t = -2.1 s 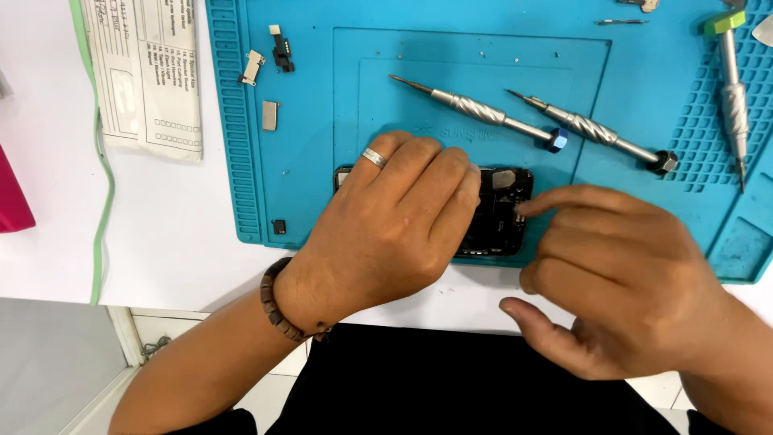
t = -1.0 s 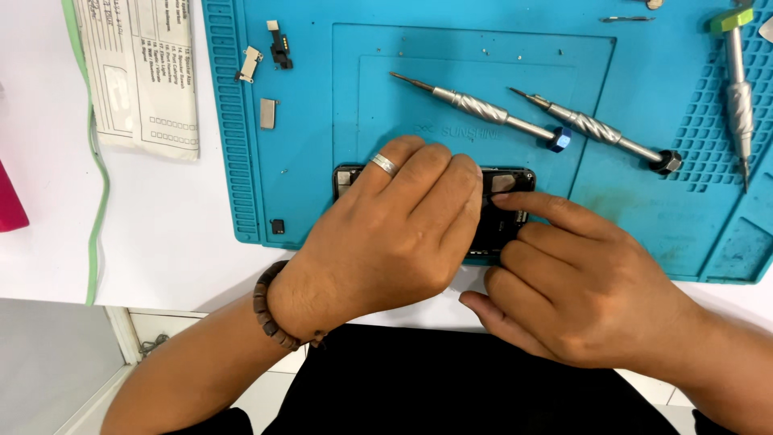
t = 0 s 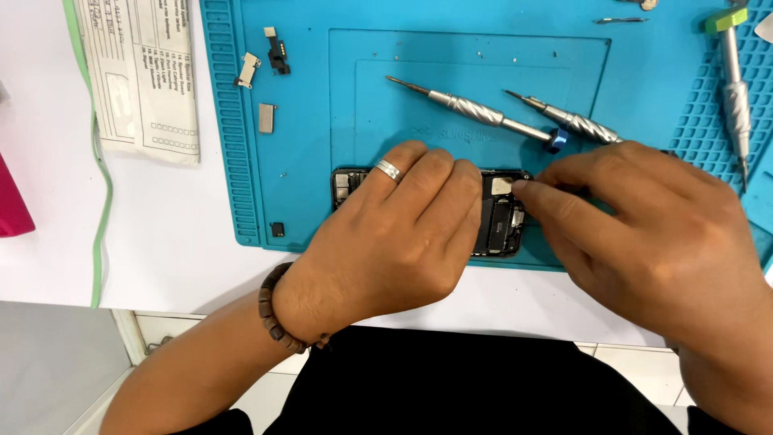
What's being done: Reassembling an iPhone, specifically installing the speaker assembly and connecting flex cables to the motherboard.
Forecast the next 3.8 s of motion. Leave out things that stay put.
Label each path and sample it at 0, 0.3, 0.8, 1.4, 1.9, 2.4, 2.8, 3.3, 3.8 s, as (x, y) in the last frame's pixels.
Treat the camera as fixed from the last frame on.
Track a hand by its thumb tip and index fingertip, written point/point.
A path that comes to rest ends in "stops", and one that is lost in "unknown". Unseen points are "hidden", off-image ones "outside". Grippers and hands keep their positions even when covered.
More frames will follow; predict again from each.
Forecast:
left hand: (474, 194)/(467, 189) (473, 195)/(466, 189) (474, 202)/(476, 174) (481, 187)/(480, 176) (485, 185)/(478, 178) (471, 186)/(475, 183) (460, 169)/(474, 179) (457, 170)/(463, 185) (456, 173)/(453, 193)
right hand: (533, 184)/(526, 190) (531, 195)/(522, 194) (521, 191)/(525, 195) (520, 192)/(526, 191) (521, 197)/(529, 193) (525, 198)/(526, 191) (515, 180)/(525, 176) (520, 190)/(528, 171) (522, 182)/(531, 169)

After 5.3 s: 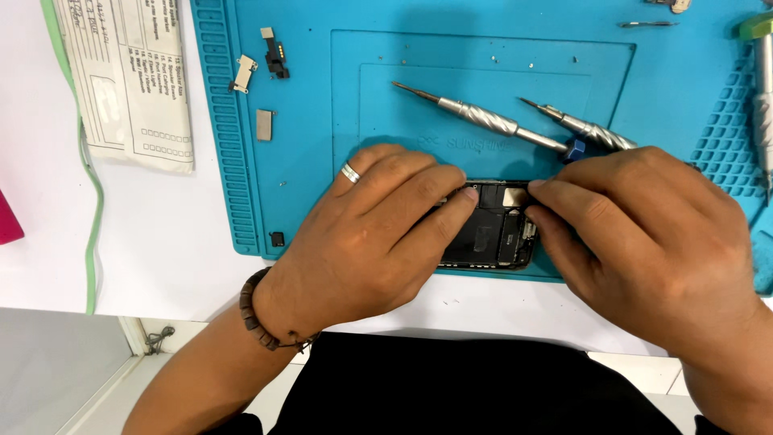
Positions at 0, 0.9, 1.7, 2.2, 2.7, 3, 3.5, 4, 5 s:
black speaker assembly with silver plate: (513, 197) (513, 199) (514, 201) (515, 200) (514, 201) (514, 208) (494, 206) (501, 208) (495, 206)
left hand: (446, 201)/(466, 198) (477, 227)/(462, 218) (476, 210)/(487, 203) (483, 195)/(480, 202) (481, 198)/(478, 203) (472, 203)/(488, 199) (459, 212)/(460, 211) (451, 206)/(466, 202) (481, 245)/(468, 218)
right hand: (531, 199)/(545, 187) (527, 199)/(540, 189) (537, 203)/(550, 192) (507, 209)/(533, 218) (512, 204)/(533, 221) (521, 224)/(513, 225) (486, 235)/(515, 183) (511, 217)/(490, 214) (497, 205)/(503, 212)

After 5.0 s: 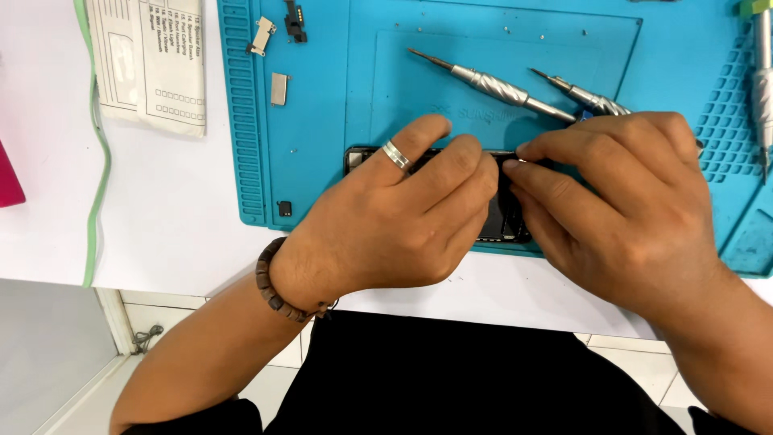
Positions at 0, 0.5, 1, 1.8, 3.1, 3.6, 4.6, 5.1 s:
left hand: (499, 194)/(484, 175) (498, 195)/(483, 180) (489, 265)/(507, 222) (396, 223)/(432, 216) (437, 233)/(443, 223) (472, 169)/(478, 176) (466, 167)/(471, 173) (474, 163)/(481, 175)
right hand: (513, 166)/(518, 173) (512, 164)/(516, 173) (519, 181)/(521, 179) (516, 178)/(519, 166) (520, 176)/(522, 169) (524, 179)/(522, 168) (522, 177)/(523, 166) (522, 171)/(519, 166)

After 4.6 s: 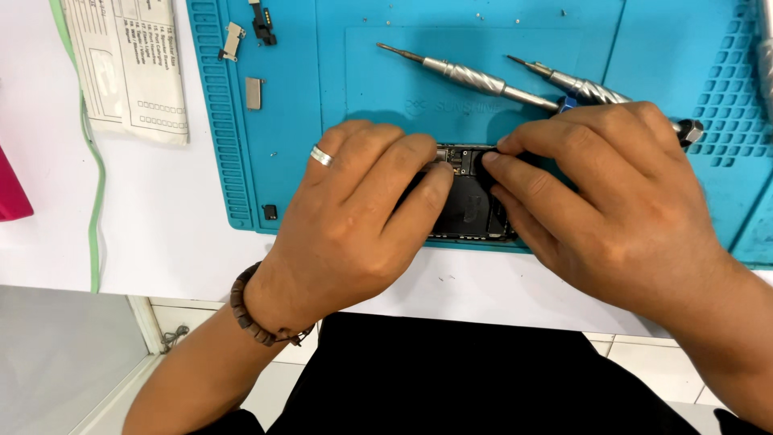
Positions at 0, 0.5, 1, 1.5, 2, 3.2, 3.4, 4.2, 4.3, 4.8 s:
left hand: (428, 163)/(436, 169) (439, 158)/(450, 170) (436, 146)/(442, 170) (430, 136)/(446, 149) (433, 169)/(444, 153) (433, 155)/(452, 153) (436, 156)/(452, 152) (453, 160)/(452, 152) stops
right hand: (496, 170)/(497, 158) (496, 164)/(494, 159) (480, 173)/(469, 171) (487, 181)/(467, 169) (489, 183)/(469, 167) (488, 174)/(469, 158) (489, 178)/(470, 159) (489, 178)/(476, 165) (488, 177)/(476, 166) (482, 173)/(477, 165)

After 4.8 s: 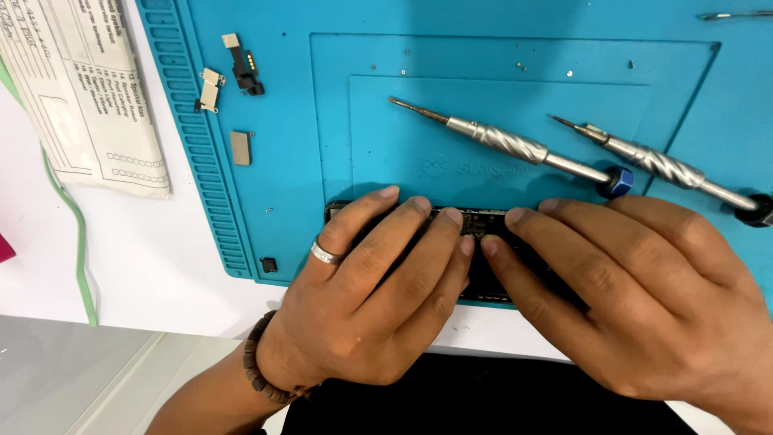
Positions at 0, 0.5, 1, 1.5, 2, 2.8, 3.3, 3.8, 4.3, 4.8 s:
left hand: (465, 259)/(467, 243) (458, 269)/(459, 243) (424, 285)/(443, 248) (431, 266)/(442, 242) (444, 263)/(453, 243) (439, 266)/(457, 241) (447, 277)/(462, 239) (440, 275)/(457, 237) (443, 277)/(459, 238) (452, 285)/(459, 241)
right hand: (501, 257)/(495, 246) (498, 252)/(487, 241) (489, 237)/(486, 245) (492, 235)/(477, 238) (496, 228)/(488, 236) (495, 237)/(487, 237) (505, 238)/(486, 239) (501, 237)/(492, 236) (493, 236)/(499, 230) (495, 239)/(500, 231)

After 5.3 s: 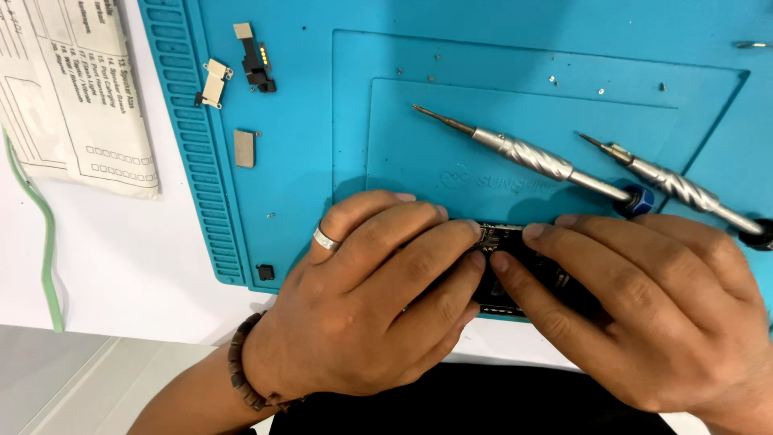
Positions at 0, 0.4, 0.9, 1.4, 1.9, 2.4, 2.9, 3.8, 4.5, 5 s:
black speaker assembly with silver plate: (518, 247) (518, 247) (518, 249) (519, 255) (523, 249) (513, 255) (514, 268) (527, 262) (549, 279) (566, 271)
left hand: (472, 300)/(481, 261) (480, 274)/(488, 258) (477, 279)/(482, 268) (435, 278)/(460, 281) (418, 293)/(416, 327) (427, 279)/(422, 317) (443, 285)/(434, 330) (455, 292)/(443, 317) (489, 299)/(508, 291) (491, 263)/(502, 272)
right hand: (513, 250)/(506, 249) (515, 250)/(500, 250) (520, 262)/(499, 255) (502, 258)/(498, 267) (506, 268)/(504, 246) (515, 255)/(519, 248) (521, 260)/(516, 265) (572, 270)/(548, 268) (636, 282)/(581, 270) (604, 289)/(577, 273)

